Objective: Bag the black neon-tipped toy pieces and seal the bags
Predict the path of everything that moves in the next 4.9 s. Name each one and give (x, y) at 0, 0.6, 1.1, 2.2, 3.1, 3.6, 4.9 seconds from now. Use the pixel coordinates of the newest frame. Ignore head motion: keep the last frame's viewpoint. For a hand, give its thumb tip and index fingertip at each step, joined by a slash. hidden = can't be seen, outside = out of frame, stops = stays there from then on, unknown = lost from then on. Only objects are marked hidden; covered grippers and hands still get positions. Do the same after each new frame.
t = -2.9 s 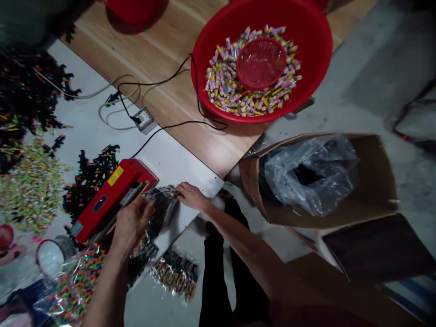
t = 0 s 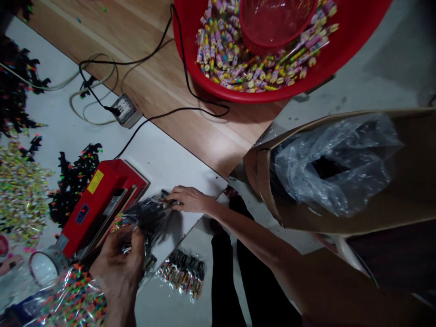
right hand: (172, 207)/(165, 200) (172, 208)/(166, 205) (171, 208)/(169, 206) (172, 212)/(168, 205) (170, 209)/(167, 204) (175, 207)/(176, 207) (173, 211)/(168, 208)

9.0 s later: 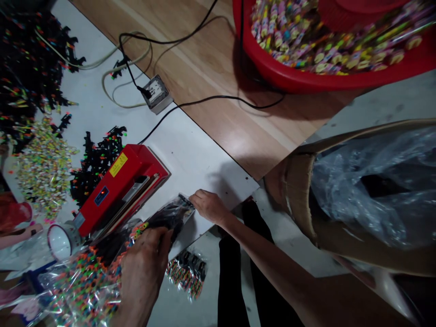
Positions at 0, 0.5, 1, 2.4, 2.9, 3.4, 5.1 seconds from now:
small clear bag of black neon-tipped toys: (159, 223) (158, 224) (159, 224) (160, 224) (160, 226) (152, 238) (150, 234)
left hand: (170, 230)/(166, 230) (171, 231)/(166, 230) (175, 234)/(170, 232) (175, 236)/(173, 235) (178, 237)/(176, 230) (171, 244)/(171, 236) outside
right hand: (192, 202)/(192, 203) (192, 201)/(193, 204) (192, 201)/(193, 204) (193, 202)/(193, 204) (193, 203)/(193, 204) (194, 203)/(194, 205) (58, 206)/(98, 156)

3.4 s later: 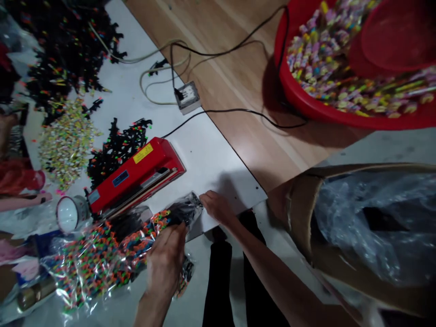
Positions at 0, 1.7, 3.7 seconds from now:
small clear bag of black neon-tipped toys: (163, 224) (175, 217) hidden
left hand: (184, 232)/(185, 225) outside unknown
right hand: (202, 201)/(202, 203) (119, 178)/(149, 144) unknown

